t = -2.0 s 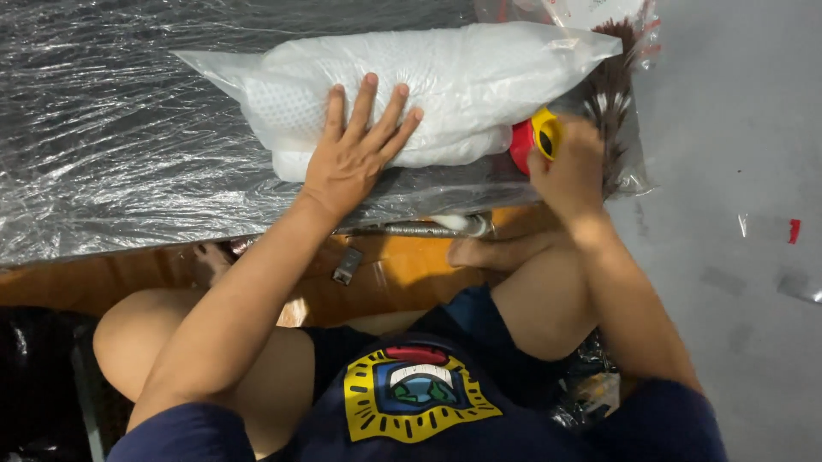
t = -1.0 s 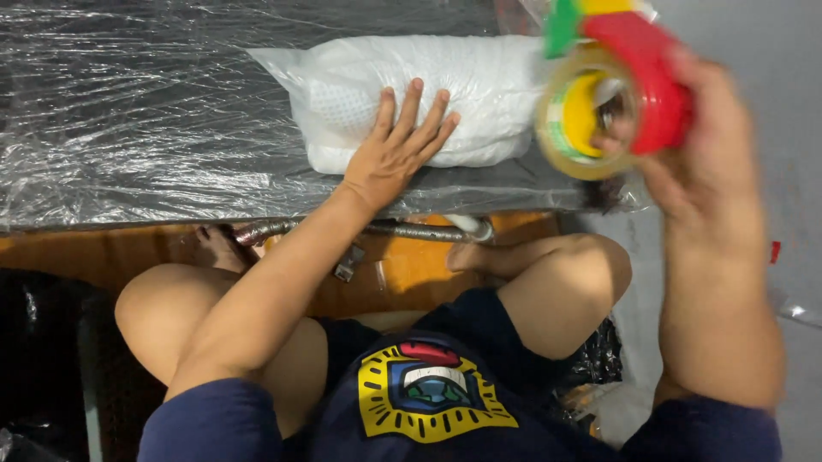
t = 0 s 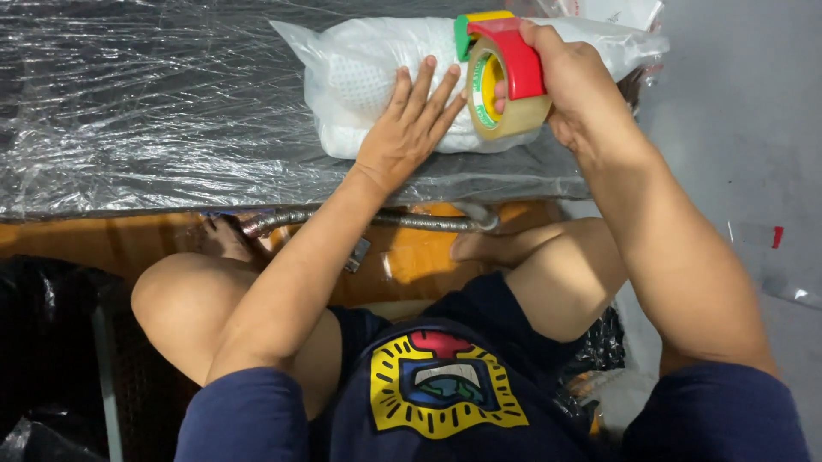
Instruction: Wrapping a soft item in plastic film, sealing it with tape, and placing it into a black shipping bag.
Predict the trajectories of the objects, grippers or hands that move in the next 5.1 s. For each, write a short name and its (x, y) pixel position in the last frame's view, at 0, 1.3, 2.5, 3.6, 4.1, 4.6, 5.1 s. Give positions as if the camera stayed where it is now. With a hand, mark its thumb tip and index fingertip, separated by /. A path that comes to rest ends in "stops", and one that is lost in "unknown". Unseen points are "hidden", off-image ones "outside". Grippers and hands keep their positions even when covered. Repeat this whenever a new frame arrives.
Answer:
white plastic-wrapped bundle: (443, 80) (443, 92) (443, 108) (443, 121) (442, 103) (440, 92) (444, 93)
red and yellow tape dispenser: (503, 74) (466, 198) (454, 216) (457, 229) (570, 187) (568, 127) (569, 153)
left hand: (425, 116)/(464, 85) (427, 97)/(434, 58) (433, 122)/(460, 78) (448, 154)/(458, 87) (444, 153)/(456, 79) (441, 157)/(449, 81) (441, 158)/(447, 87)
right hand: (535, 24)/(508, 62) (487, 205)/(473, 207) (474, 217)/(458, 221) (469, 197)/(451, 214) (573, 189)/(576, 205) (566, 136)/(590, 124) (441, 77)/(449, 23)

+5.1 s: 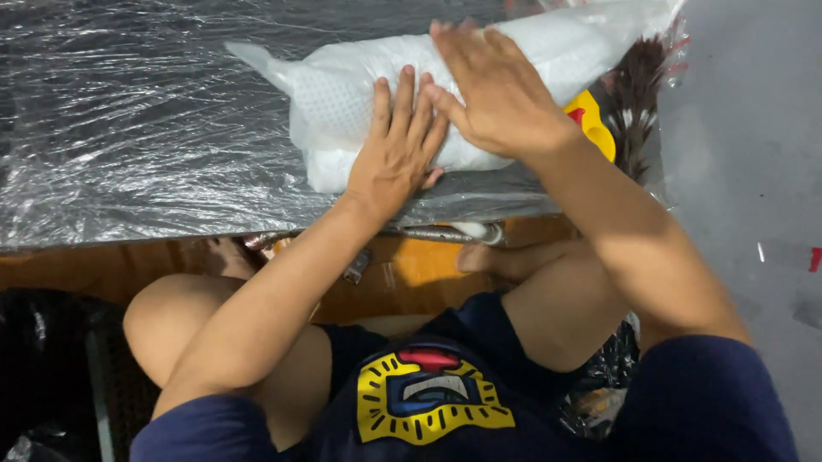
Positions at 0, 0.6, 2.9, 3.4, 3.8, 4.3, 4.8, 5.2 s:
white plastic-wrapped bundle: (439, 100) (425, 101) hidden hidden hidden (423, 153) stops
black shipping bag: hidden hidden (578, 322) (604, 319) (694, 346) (639, 242) (443, 134) (391, 31)
left hand: (439, 168)/(441, 96) (419, 169)/(438, 85) unknown
right hand: (433, 87)/(440, 29) (448, 66)/(452, 43) (595, 313)/(620, 319) (651, 318)/(666, 324) (790, 372)/(795, 363) (582, 203)/(553, 176) (434, 52)/outside (478, 69)/(493, 37)

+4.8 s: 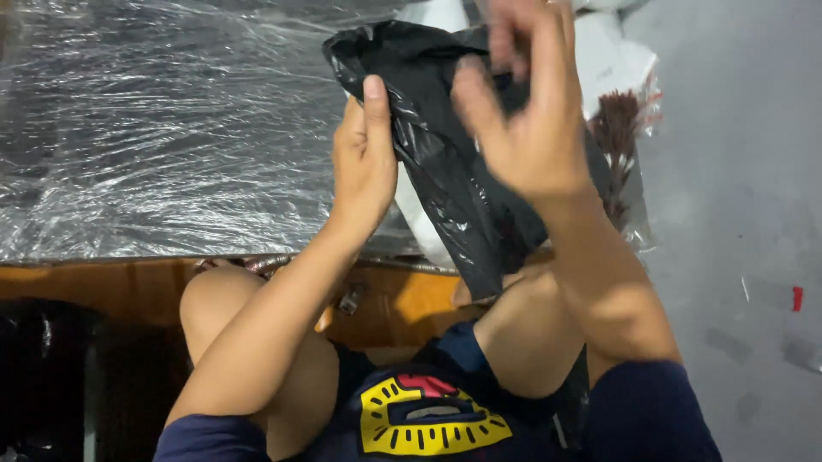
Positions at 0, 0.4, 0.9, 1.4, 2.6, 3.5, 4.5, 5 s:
white plastic-wrapped bundle: (417, 193) (417, 193) (417, 193) (417, 193) (469, 151) (424, 191) (452, 168) (441, 189)
black shipping bag: (462, 148) (430, 64) (419, 37) (373, 7) (318, 41) (351, 41) (489, 18) (476, 38)
left hand: (374, 94)/(403, 96) (379, 48)/(374, 41) (384, 85)/outside (271, 6)/outside (291, 10)/(279, 31) (343, 74)/(344, 72) (413, 139)/(388, 62) (429, 142)/(345, 43)
right hand: (468, 74)/(492, 16) (491, 99)/(503, 75) (467, 18)/(469, 22) (517, 3)/outside (522, 194)/(555, 91) (482, 220)/(486, 117) (434, 168)/(540, 115) (606, 137)/(611, 80)

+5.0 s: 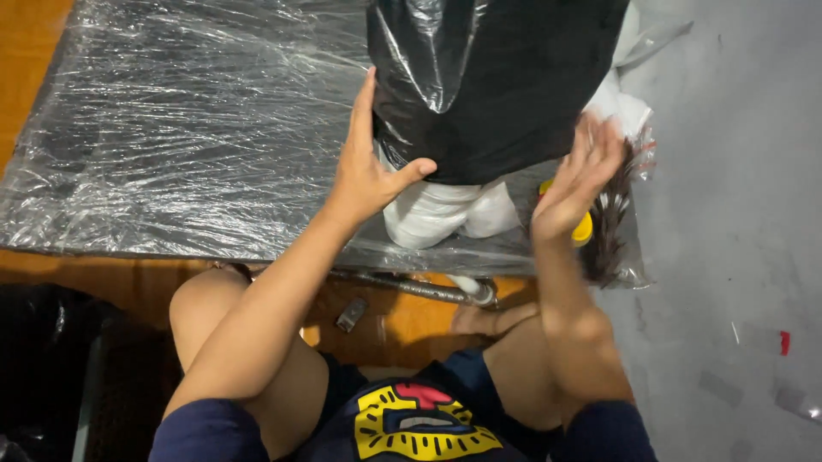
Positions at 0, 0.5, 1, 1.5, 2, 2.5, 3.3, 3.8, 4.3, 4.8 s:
white plastic-wrapped bundle: (447, 208) (446, 219) (440, 226) (443, 228) (440, 231) (438, 236) (450, 209) (443, 210) (447, 203) (444, 175)
black shipping bag: (488, 80) (501, 84) (508, 94) (499, 98) (488, 100) (472, 109) (461, 105) (434, 102) (435, 97) (385, 92)
left hand: (439, 168)/(371, 77) (446, 175)/(382, 81) (382, 99)/(388, 97) (384, 120)/(373, 94) (439, 182)/(383, 91) (426, 186)/(388, 134) (416, 111)/(392, 120) (390, 137)/(386, 151) (397, 139)/(386, 166) (441, 182)/(422, 161)
right hand: (605, 175)/(611, 125) (571, 144)/(551, 117) (593, 145)/(547, 107) (616, 121)/(583, 79) (556, 125)/(533, 104) (505, 177)/(501, 172) (521, 127)/(483, 131) (475, 178)/(480, 150) (469, 161)/(496, 142) (431, 181)/(470, 149)

